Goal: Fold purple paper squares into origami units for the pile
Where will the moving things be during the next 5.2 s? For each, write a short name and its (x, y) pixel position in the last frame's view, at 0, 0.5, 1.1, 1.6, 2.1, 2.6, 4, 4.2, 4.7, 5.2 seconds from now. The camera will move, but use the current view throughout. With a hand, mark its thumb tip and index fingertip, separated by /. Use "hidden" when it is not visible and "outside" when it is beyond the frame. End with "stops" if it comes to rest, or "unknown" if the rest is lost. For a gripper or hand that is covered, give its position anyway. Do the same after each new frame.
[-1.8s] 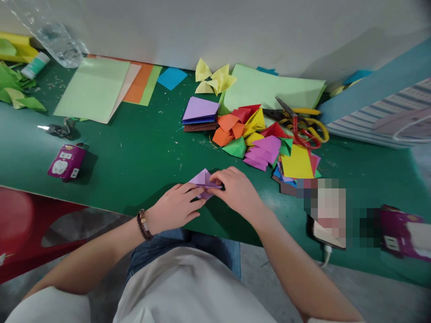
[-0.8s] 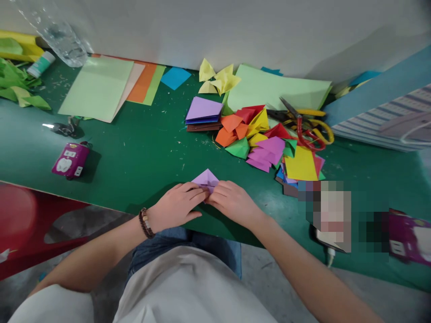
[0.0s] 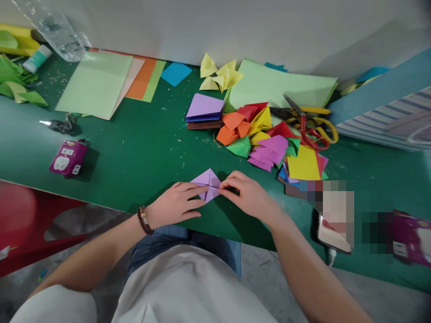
left hand: (201, 216)/(203, 206) (199, 216)/(204, 205) (198, 214)/(204, 205) (199, 216)/(205, 202) (199, 217)/(208, 200) (200, 217)/(204, 202) (213, 222)/(211, 197) (210, 219)/(210, 195) stops
right hand: (222, 189)/(221, 192) (216, 192)/(217, 194) (213, 190)/(219, 192) (214, 189)/(218, 190) (210, 191)/(216, 196) (211, 198)/(219, 205) (219, 198)/(219, 197) (218, 195)/(216, 195) (219, 184)/(219, 186) (226, 181)/(229, 184)

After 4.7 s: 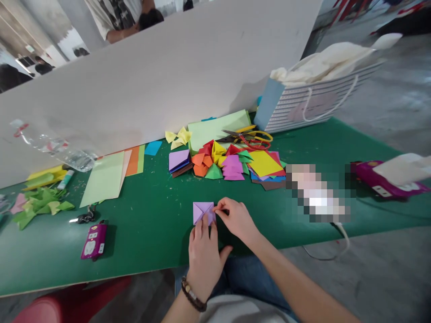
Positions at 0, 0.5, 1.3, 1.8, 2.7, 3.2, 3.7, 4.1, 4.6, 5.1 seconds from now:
left hand: (226, 245)/(215, 222) (225, 244)/(214, 223) (223, 246)/(212, 220) (223, 247)/(212, 222) (217, 242)/(212, 226) (202, 224)/(205, 215) (210, 237)/(215, 232) (215, 243)/(216, 233) stops
right hand: (218, 209)/(218, 211) (220, 205)/(223, 207) (215, 203)/(218, 208) (217, 226)/(220, 231) (215, 206)/(207, 201) (219, 214)/(211, 213) (211, 218)/(210, 218) (210, 216)/(212, 217) stops

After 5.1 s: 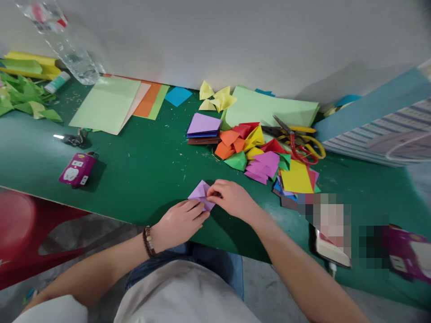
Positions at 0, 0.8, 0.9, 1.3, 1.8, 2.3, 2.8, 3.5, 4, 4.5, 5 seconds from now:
folded purple origami paper: (202, 196) (203, 196) (204, 195) (204, 195) (205, 194) (205, 195) (205, 195) (204, 194) (204, 194) (204, 193) (256, 137)
left hand: (203, 224)/(209, 215) (203, 223)/(207, 216) (204, 223)/(207, 215) (203, 227)/(208, 215) (202, 228)/(207, 214) (202, 229)/(211, 209) (201, 228)/(207, 210) (201, 227)/(207, 210) (201, 228)/(208, 211) (199, 196)/(202, 187) (261, 118)/(241, 134)
right hand: (209, 195)/(209, 199) (216, 194)/(214, 192) (219, 198)/(216, 197) (216, 202)/(216, 202) (212, 209)/(211, 212) (222, 196)/(221, 200) (208, 213)/(209, 219) (209, 215)/(209, 220) (211, 211)/(210, 214) (215, 192)/(218, 192) (288, 112)/(290, 99)

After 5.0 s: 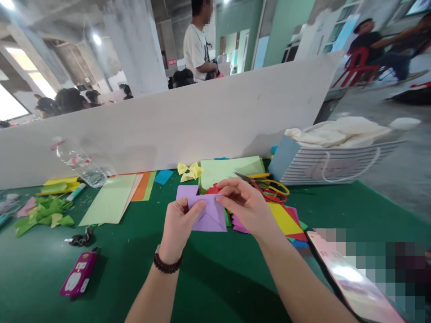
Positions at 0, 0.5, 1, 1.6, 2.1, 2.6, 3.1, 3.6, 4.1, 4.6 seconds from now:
folded purple origami paper: (208, 214) (209, 213) (212, 213) (211, 198) (205, 199) (203, 200) (209, 200) (212, 203) (216, 208) (210, 212)
left hand: (205, 202)/(203, 210) (206, 201)/(207, 210) (208, 205)/(211, 212) (200, 198)/(202, 187) (205, 202)/(200, 184) (192, 195)/(196, 185) (195, 196)/(195, 184) (205, 201)/(206, 190) (207, 203)/(211, 197) (203, 198)/(207, 191)
right hand: (214, 198)/(214, 189) (221, 192)/(214, 185) (226, 195)/(227, 205) (225, 194)/(228, 179) (220, 204)/(210, 188) (218, 198)/(215, 182) (224, 197)/(220, 183) (232, 199)/(221, 196) (236, 205)/(227, 202) (233, 211)/(216, 214)

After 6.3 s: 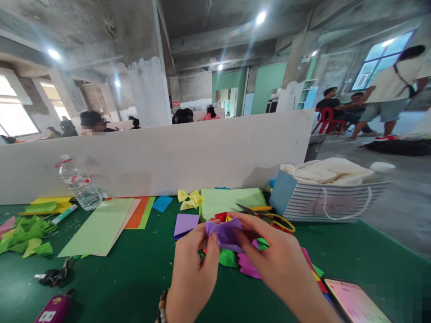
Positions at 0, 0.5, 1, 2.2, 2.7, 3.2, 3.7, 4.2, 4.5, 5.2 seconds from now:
folded purple origami paper: (224, 233) (215, 232) (215, 228) (225, 245) (225, 241) (228, 253) (216, 248) (204, 285) (203, 287) (199, 288)
left hand: (216, 232)/(225, 233) (213, 230)/(212, 219) (217, 231)/(215, 220) (212, 231)/(212, 225) (214, 230)/(215, 229) (214, 236)/(221, 239) (209, 239)/(217, 237) (197, 282)/(198, 273) (202, 276)/(199, 267) (202, 280)/(200, 270)
right hand: (236, 229)/(226, 216) (236, 230)/(225, 212) (227, 229)/(219, 214) (223, 224)/(221, 231) (227, 221)/(225, 224) (224, 236)/(219, 236) (221, 234)/(220, 238) (209, 274)/(209, 275) (205, 271)/(205, 274) (204, 274)/(204, 279)

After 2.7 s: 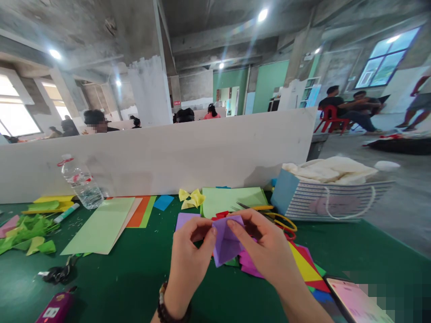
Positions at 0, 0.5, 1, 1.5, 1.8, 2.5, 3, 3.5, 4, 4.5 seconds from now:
folded purple origami paper: (227, 240) (230, 251) (218, 247) (206, 283) (205, 285) (201, 287) (208, 240) (218, 244) (223, 245) (223, 239)
left hand: (216, 229)/(217, 228) (216, 235)/(223, 238) (211, 238)/(219, 236) (198, 281)/(199, 271) (204, 275)/(200, 265) (203, 278)/(202, 268) (202, 236)/(202, 234) (210, 229)/(211, 238) (209, 231)/(216, 230) (209, 229)/(213, 224)
right hand: (229, 220)/(227, 223) (226, 235)/(221, 235) (222, 233)/(221, 237) (210, 273)/(211, 273) (206, 269)/(206, 272) (205, 273)/(205, 277) (211, 232)/(208, 223) (219, 231)/(218, 221) (232, 237)/(225, 243) (236, 245)/(223, 218)

